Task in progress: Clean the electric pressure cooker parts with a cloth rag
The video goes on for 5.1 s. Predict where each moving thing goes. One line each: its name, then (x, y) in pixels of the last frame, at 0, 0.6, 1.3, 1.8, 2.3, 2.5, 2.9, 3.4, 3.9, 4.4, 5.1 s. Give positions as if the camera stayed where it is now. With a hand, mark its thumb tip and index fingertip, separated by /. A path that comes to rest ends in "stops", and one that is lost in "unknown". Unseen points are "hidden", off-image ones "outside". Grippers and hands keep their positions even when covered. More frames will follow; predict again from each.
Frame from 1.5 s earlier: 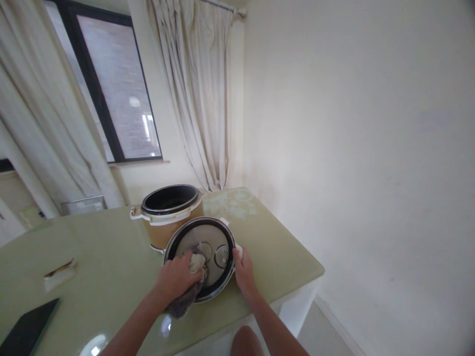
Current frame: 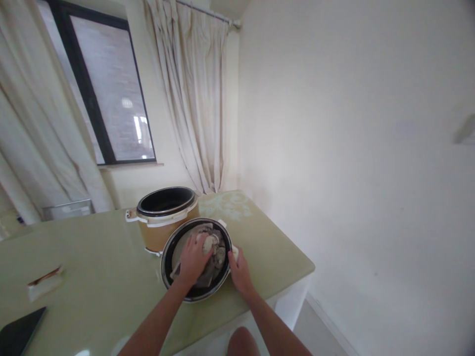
gray and white cloth rag: (207, 257) (185, 282) (192, 247) (197, 277) (192, 247) (185, 271) (203, 273) (188, 247) (197, 286) (211, 252) (188, 289)
left hand: (209, 247)/(209, 235) (190, 274)/(194, 256) (194, 241)/(200, 229) (202, 273)/(209, 256) (193, 241)/(196, 231) (188, 261)/(185, 248) (209, 267)/(211, 253) (188, 240)/(194, 231) (203, 273)/(205, 260) (219, 239)/(219, 233) (200, 284)/(199, 264)

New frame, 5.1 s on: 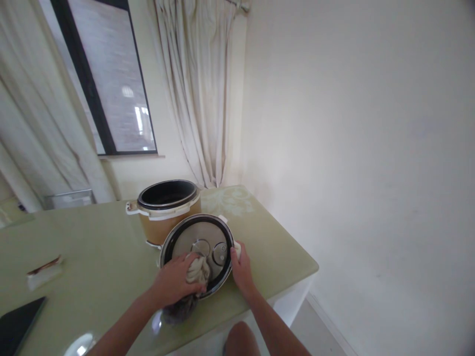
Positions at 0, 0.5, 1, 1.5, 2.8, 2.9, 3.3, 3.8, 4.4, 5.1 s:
gray and white cloth rag: (189, 284) (212, 244) (189, 271) (217, 252) (210, 266) (210, 264) (197, 239) (195, 256) (208, 248) (191, 253)
left hand: (201, 279)/(200, 259) (216, 230)/(219, 223) (192, 258)/(190, 252) (222, 237)/(221, 232) (220, 268)/(226, 258) (222, 261)/(225, 253) (197, 233)/(204, 223) (204, 264)/(201, 245) (211, 253)/(212, 240) (195, 249)/(193, 238)

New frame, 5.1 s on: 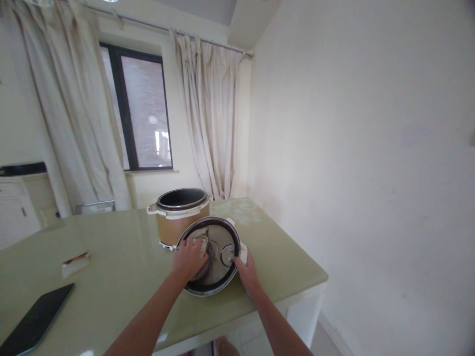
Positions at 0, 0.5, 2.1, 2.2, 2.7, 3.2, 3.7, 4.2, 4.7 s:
gray and white cloth rag: (199, 255) (213, 260) (198, 248) (206, 242) (207, 251) (208, 260) (203, 260) (211, 237) (192, 258)
left hand: (203, 251)/(201, 241) (218, 268)/(220, 255) (199, 242)/(198, 234) (217, 236)/(212, 230) unknown
right hand: (235, 257)/(235, 245) (236, 256)/(237, 244) (235, 261)/(235, 245) (235, 261)/(235, 245) (237, 257)/(236, 246) (236, 256)/(241, 240) (194, 286)/(193, 253) (206, 236)/(208, 220) (182, 279)/(178, 259)

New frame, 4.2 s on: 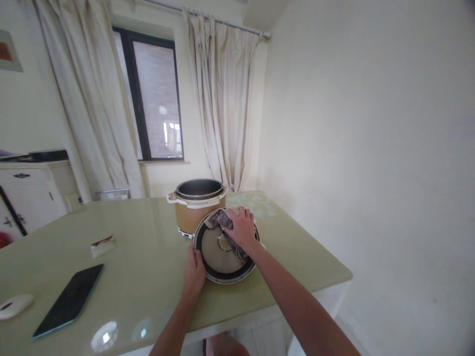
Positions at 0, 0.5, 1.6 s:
gray and white cloth rag: (229, 229) (210, 249) (217, 254)
right hand: (225, 228)/(226, 212) (202, 268)/(198, 248) (203, 274)/(200, 254)

